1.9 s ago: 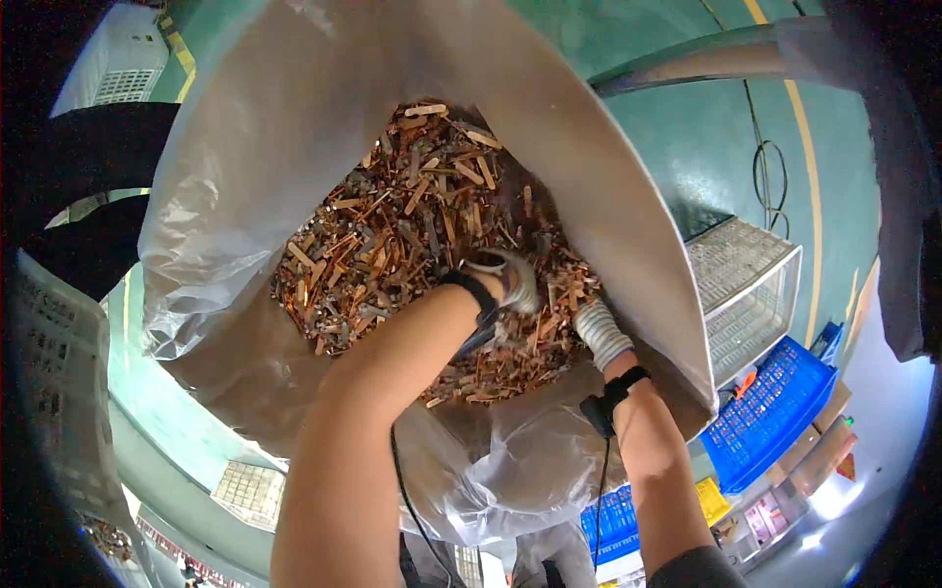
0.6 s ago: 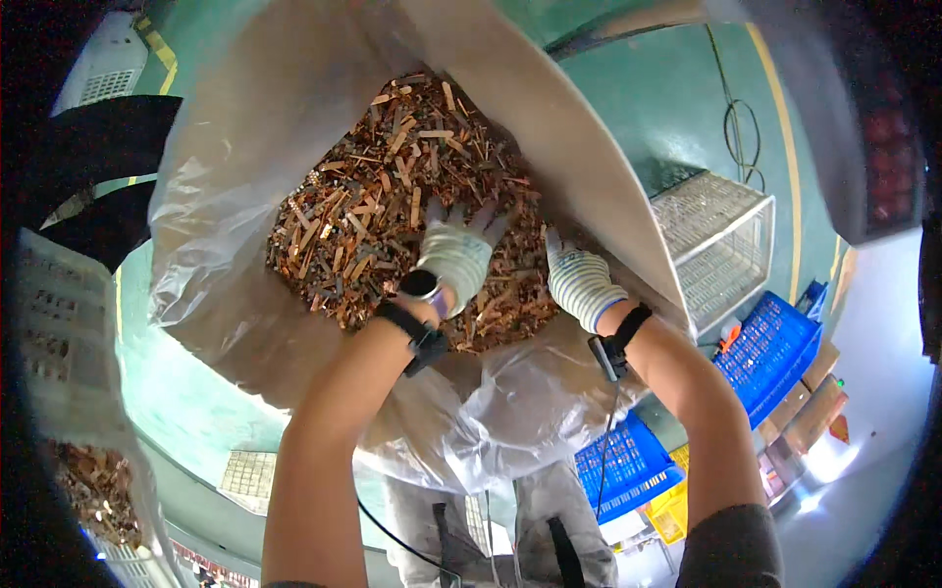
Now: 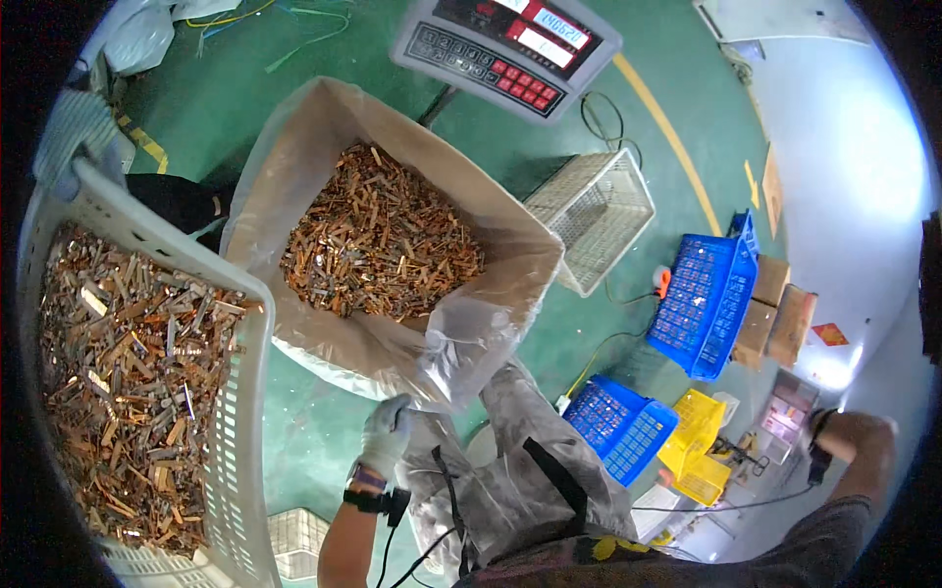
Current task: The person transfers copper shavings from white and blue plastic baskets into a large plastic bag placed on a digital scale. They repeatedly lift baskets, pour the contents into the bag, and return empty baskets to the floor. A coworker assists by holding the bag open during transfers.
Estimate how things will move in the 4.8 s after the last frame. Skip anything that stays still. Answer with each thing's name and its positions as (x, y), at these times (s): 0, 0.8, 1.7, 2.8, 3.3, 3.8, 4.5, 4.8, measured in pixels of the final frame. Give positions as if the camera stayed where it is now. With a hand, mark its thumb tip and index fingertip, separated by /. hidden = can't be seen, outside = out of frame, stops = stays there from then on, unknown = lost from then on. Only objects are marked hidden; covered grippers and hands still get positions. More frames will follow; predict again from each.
left hand: (405, 411)/(407, 399) (509, 544)/(508, 534) (451, 404)/(442, 390) (463, 257)/(441, 252) (465, 241)/(466, 232) (460, 189)/(446, 176) (464, 184)/(460, 175) (406, 188)/(382, 177)
right hand: (703, 488)/(692, 483) (830, 397)/(817, 383) (491, 248)/(470, 236) (477, 270)/(474, 267) (495, 285)/(488, 285) (495, 263)/(492, 263) (497, 266)/(484, 258) (490, 253)/(479, 239)

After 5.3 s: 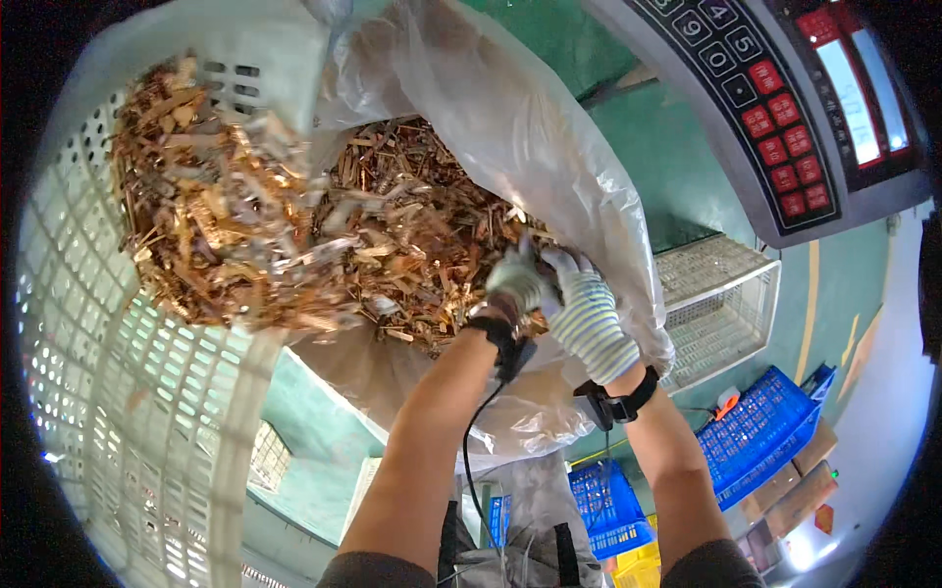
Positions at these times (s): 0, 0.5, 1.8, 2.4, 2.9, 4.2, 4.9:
white plastic basket: (714, 306) (714, 306) (714, 306) (714, 306) (714, 306) (768, 538) outside
small copper strip: hidden hidden (628, 421) (608, 407) (621, 414) outside hidden
large clear plastic liner bag: (468, 243) (477, 256) (382, 234) stops
left hand: (543, 284)/(526, 238) (456, 298)/(433, 260) (485, 487)/(466, 466) (545, 427)/(527, 415) (567, 445)/(546, 430) (792, 577)/(797, 556) unknown
right hand: (546, 288)/(548, 251) (576, 346)/(570, 310) (605, 452)/(607, 446) (594, 407)/(597, 408) (611, 411)/(607, 408) (671, 586)/(673, 579) (748, 574)/(761, 565)

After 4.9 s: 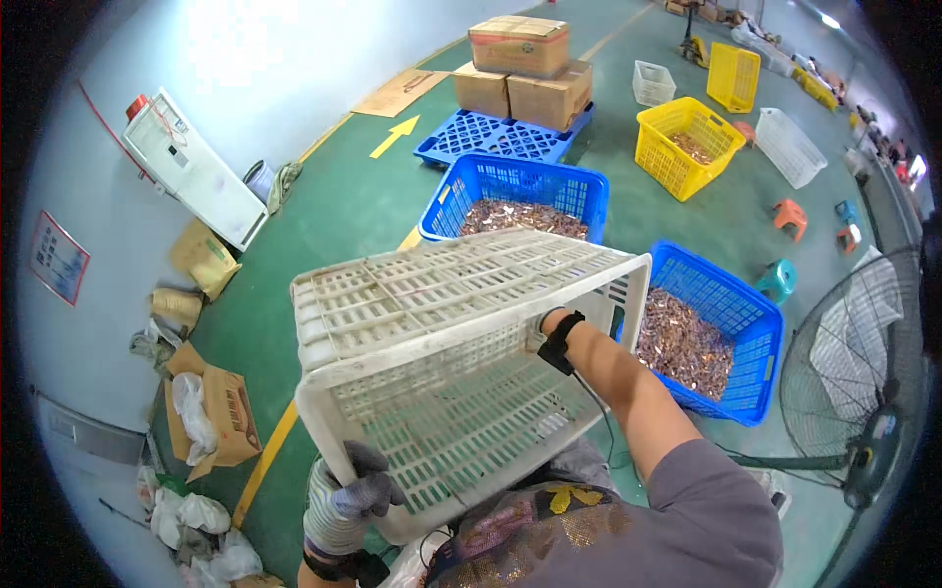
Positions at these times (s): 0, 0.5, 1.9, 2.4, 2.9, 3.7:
white plastic basket: (464, 375) (457, 321) (503, 125) (495, 90) (510, 146) (442, 249)
left hand: (380, 481)/(376, 464) (402, 351)/(395, 352) (462, 199)/(462, 192) (444, 128)/(441, 121) (434, 126)/(437, 116) (438, 214)/(441, 227)
right hand: (508, 313)/(498, 288) (514, 275)/(504, 256) (527, 137)/(525, 127) (535, 77)/(516, 78) (572, 190)/(583, 184) (390, 295)/(415, 309)

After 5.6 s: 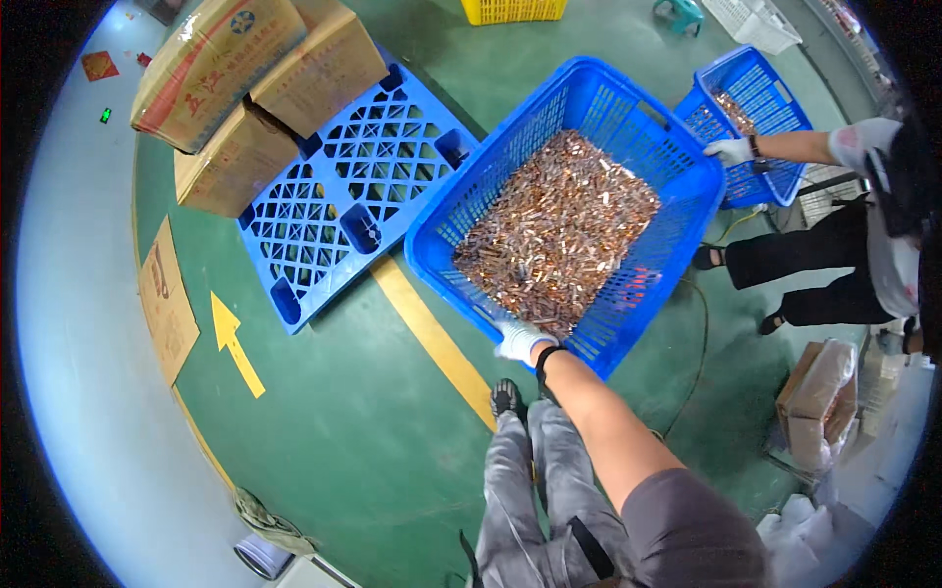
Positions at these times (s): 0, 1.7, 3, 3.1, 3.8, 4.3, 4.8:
large blue plastic basket: (564, 220) hidden (919, 367) (918, 367) (904, 348) (899, 345) (896, 352)
left hand: outside (469, 444)/(472, 446) (842, 351)/(837, 371) (846, 343)/(840, 363) (882, 256)/(874, 271) (895, 237)/(890, 252) (924, 268)/(918, 281)
right hand: (498, 349)/(500, 328) (734, 538)/(740, 522) (913, 364)/(909, 363) (914, 364)/(911, 358) (909, 381)/(908, 382) (917, 372)/(917, 372) (906, 391)/(903, 395)

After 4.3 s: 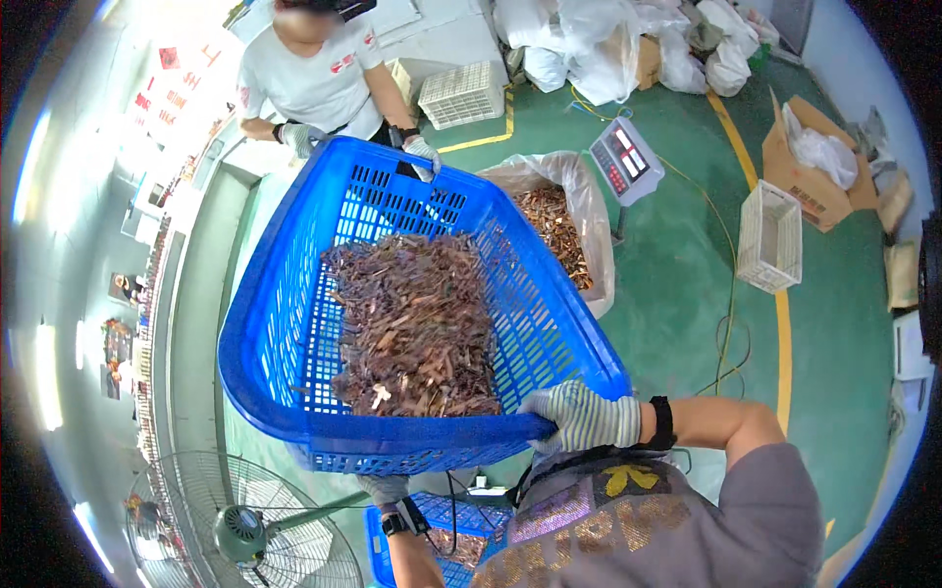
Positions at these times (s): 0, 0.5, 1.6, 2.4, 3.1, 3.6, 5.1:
large blue plastic basket: (412, 309) (436, 291) (488, 251) (489, 263) (494, 267) (506, 264) (493, 262)
left hand: (353, 457)/(368, 437) (334, 451)/(351, 427) (337, 412)/(359, 391) (325, 433)/(346, 410) (330, 442)/(353, 409) (342, 434)/(362, 405) (326, 427)/(347, 399)
right hand: (540, 443)/(525, 423) (571, 405)/(565, 382) (621, 352)/(620, 342) (625, 356)/(619, 346) (626, 365)/(621, 356) (635, 363)/(631, 354) (624, 378)/(618, 367)

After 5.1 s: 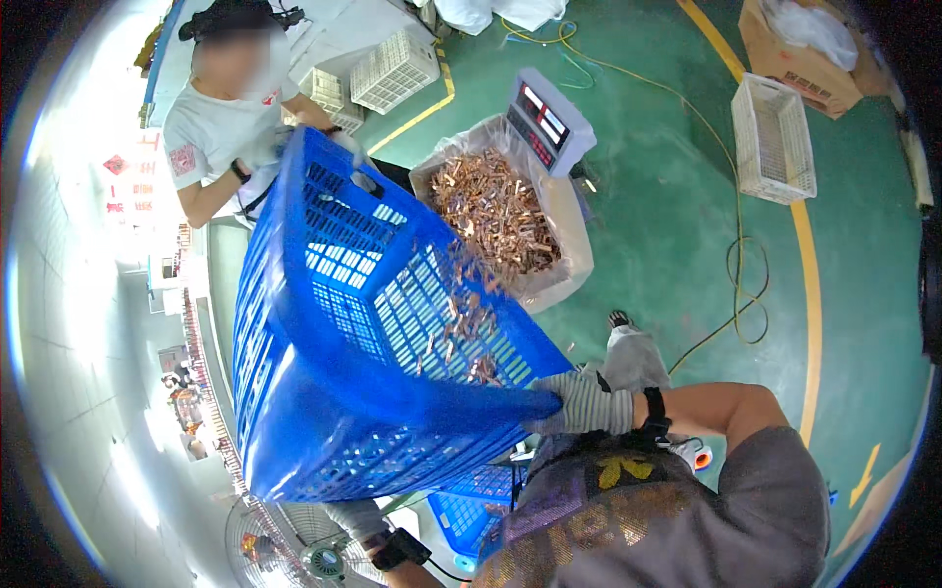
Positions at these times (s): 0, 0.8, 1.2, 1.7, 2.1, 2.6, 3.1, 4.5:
large blue plastic basket: (386, 326) (400, 337) (411, 342) (353, 348) (304, 381) (250, 434) (249, 446) (319, 356)
left hand: (310, 487)/(321, 461) (330, 495)/(342, 472) (357, 488)/(366, 472) (300, 496)/(311, 471) (364, 515)/(372, 488) (318, 511)/(318, 483) (311, 509)/(312, 482) (339, 450)/(287, 444)
right hand: (524, 431)/(527, 410) (536, 439)/(537, 423) (536, 450)/(537, 432) (462, 415)/(451, 389) (245, 430)/(247, 393) (147, 428)/(171, 426) (174, 416)/(198, 419) (412, 447)/(421, 453)

